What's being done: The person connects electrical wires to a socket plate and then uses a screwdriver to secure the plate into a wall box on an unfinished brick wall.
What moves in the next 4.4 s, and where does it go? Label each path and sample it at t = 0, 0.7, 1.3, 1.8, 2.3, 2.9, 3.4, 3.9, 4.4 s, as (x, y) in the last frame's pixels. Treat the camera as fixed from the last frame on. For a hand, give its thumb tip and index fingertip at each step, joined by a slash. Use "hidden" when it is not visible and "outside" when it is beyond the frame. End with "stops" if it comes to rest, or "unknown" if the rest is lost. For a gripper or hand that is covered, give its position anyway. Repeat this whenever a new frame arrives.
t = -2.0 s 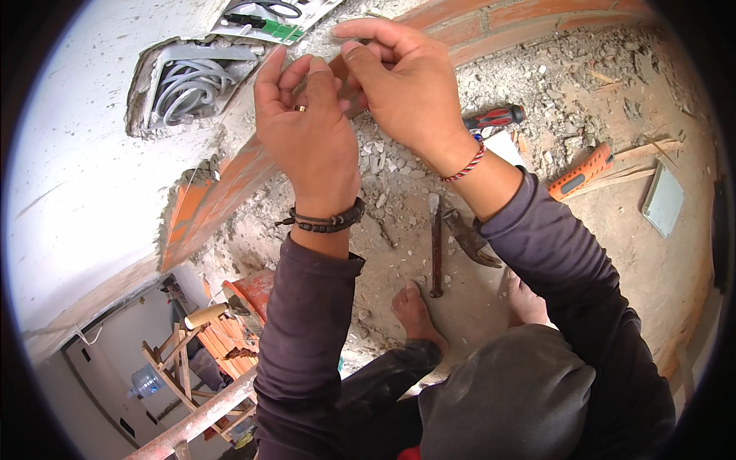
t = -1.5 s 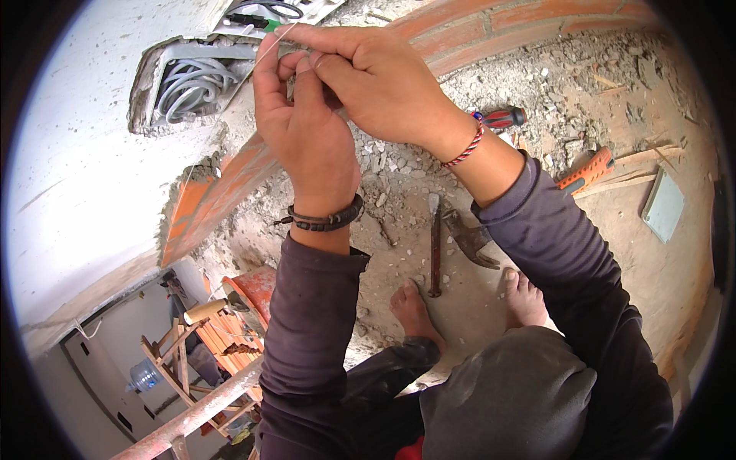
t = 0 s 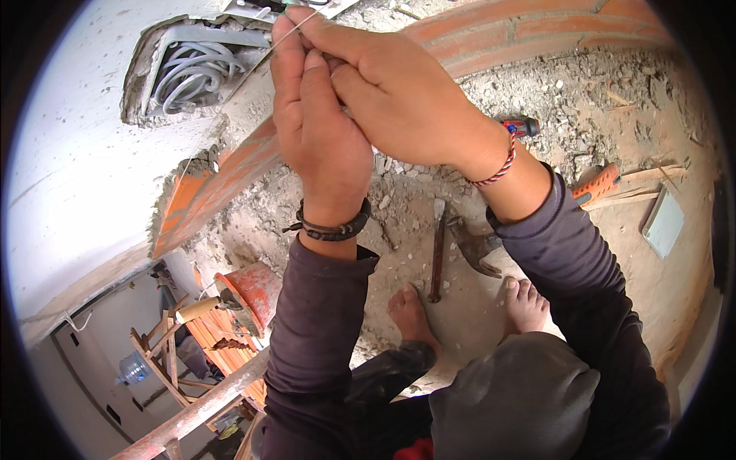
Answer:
left hand: (300, 64)/(302, 13) (309, 55)/(292, 17) (312, 56)/(287, 13) (317, 52)/(286, 14) (340, 46)/(301, 10) (327, 75)/(312, 51) outside outside outside
right hand: (330, 67)/(306, 34) (332, 67)/(305, 16) (341, 63)/(297, 12) (343, 65)/(297, 12) (351, 59)/outside (383, 39)/(362, 21) (396, 4)/outside outside/(376, 2) outside/(396, 23)

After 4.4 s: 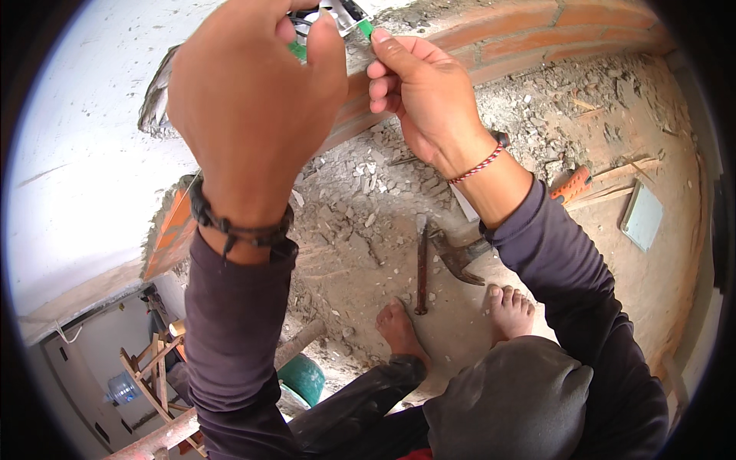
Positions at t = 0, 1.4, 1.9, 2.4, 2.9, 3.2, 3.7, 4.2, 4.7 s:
green connector with black cable: (365, 28) (351, 43) (352, 48) (354, 50) (338, 41) (340, 40) stops
left hand: (322, 22)/(307, 4) (361, 44)/(349, 32) (362, 46)/(351, 39) (364, 45)/(360, 37) (336, 38)/(360, 50) (339, 41)/(352, 51) (328, 47)/(361, 63) (327, 47)/(365, 68) (330, 45)/(367, 58)
right hand: (374, 33)/(371, 55) (360, 14)/(351, 29) (357, 13)/(347, 22) (361, 16)/(348, 27) (359, 21)/(343, 26) (350, 22)/(335, 27) (351, 26)/(341, 30) (357, 37)/(343, 41) (353, 26)/(342, 35)

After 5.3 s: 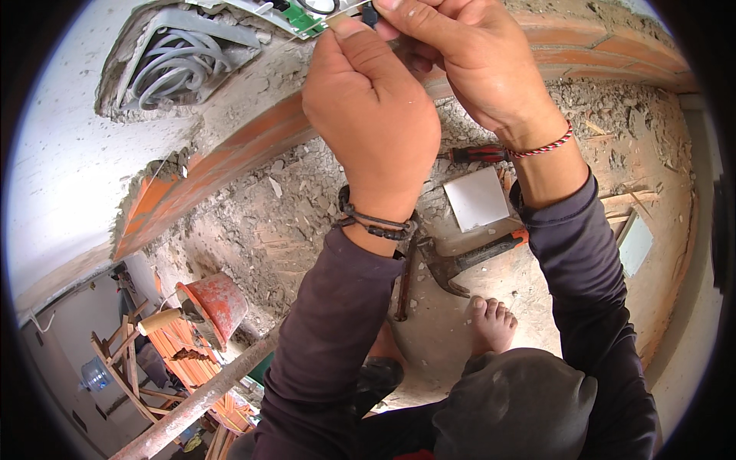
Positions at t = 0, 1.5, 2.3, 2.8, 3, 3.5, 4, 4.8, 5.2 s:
green connector with black cable: (369, 18) (378, 36) (373, 39) (379, 36) (379, 35) (382, 34) (382, 32) outside outside
left hand: (354, 19)/(389, 48) (341, 16)/(384, 37) (402, 26)/(378, 26) (412, 22)/(389, 28) (406, 23)/(385, 31) (408, 21)/(390, 32) (401, 32)/(376, 19) (371, 49)/(330, 16) (352, 29)/outside
right hand: outside/(364, 7) outside/(374, 10) outside/(373, 7) outside/(377, 6) outside/(374, 6) outside/(374, 5) outside (397, 3)/outside (396, 6)/outside

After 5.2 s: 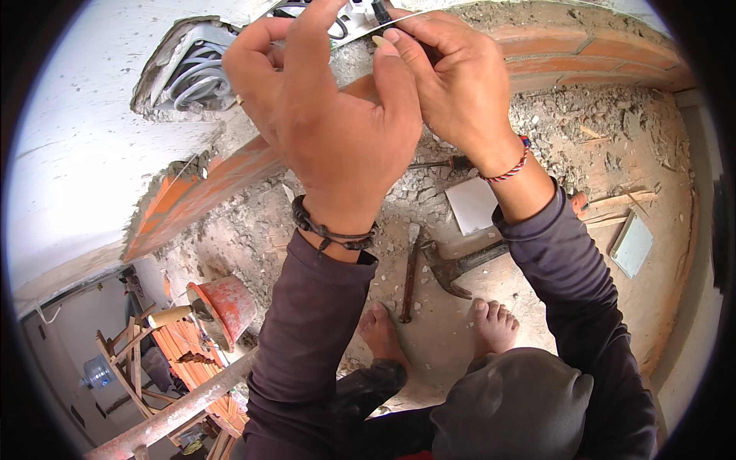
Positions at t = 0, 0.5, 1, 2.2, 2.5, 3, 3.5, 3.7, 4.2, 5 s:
red and black screwdriver: (455, 162) (455, 162) (455, 162) (455, 162) (455, 162) (455, 162) (455, 162) (455, 162) (444, 161) (344, 118)
left hand: (358, 50)/(334, 0) (362, 58)/(339, 4) (371, 51)/outside (310, 318)/(307, 279) (325, 354)/(323, 320) (270, 227)/(267, 194) (367, 170)/(378, 146) (390, 193)/(394, 180) (399, 193)/(401, 179) (357, 106)/(356, 65)
right hand: (394, 29)/(384, 12) (390, 29)/(392, 29) (389, 20)/(394, 22) (418, 143)/(414, 136) (438, 158)/(433, 151) (441, 172)/(437, 164) (489, 245)/(492, 231) (411, 284)/(414, 270) (471, 169)/(469, 152) (383, 171)/(393, 150)

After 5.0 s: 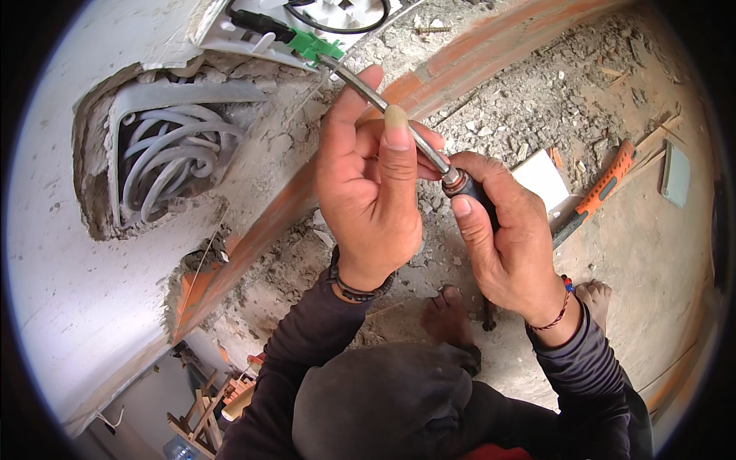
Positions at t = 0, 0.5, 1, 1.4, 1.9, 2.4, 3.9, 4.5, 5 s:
red and black screwdriver: (449, 175) (434, 157) (414, 148) (397, 147) (403, 159) (412, 162) (382, 216) (342, 224) (328, 231)
left hand: (401, 127)/(370, 70) (399, 122)/(371, 69) (397, 115)/(371, 67) (396, 114)/(372, 70) (398, 111)/(380, 71) (400, 114)/(389, 78) (405, 112)/(405, 85) (411, 108)/(404, 84) (422, 102)/(410, 81)
right hand: (453, 200)/(452, 167) (451, 198)/(450, 163) (435, 183)/(436, 148) (431, 183)/(432, 146) (433, 186)/(433, 151) (434, 189)/(435, 154) (446, 203)/(444, 178) (451, 199)/(449, 172) (456, 195)/(448, 159)

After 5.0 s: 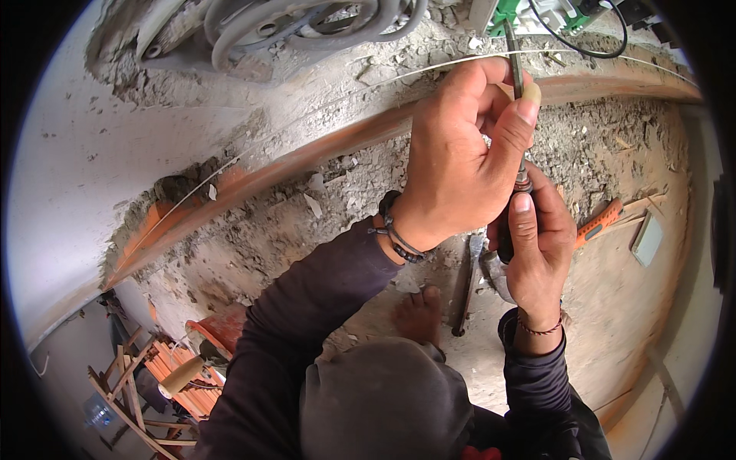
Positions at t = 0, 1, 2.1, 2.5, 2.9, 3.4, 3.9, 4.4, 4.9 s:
red and black screwdriver: (521, 175) (446, 208) (471, 209) (489, 199) (479, 201) (467, 203) (501, 166) (506, 160) (500, 153)
left hand: (531, 106)/(516, 84) (442, 177)/(435, 163) (466, 176)/(459, 159) (475, 165)/(464, 138) (448, 177)/(438, 152) (464, 169)/(451, 144) (503, 107)/(493, 94) (517, 96)/(498, 83) (504, 93)/(490, 74)
right hand: (516, 193)/(505, 161) (490, 39)/(515, 25) (503, 61)/(509, 31) (503, 73)/(504, 42) (475, 61)/(500, 30) (486, 77)/(494, 41) (498, 175)/(504, 138) (493, 168)/(495, 139) (478, 162)/(485, 151)

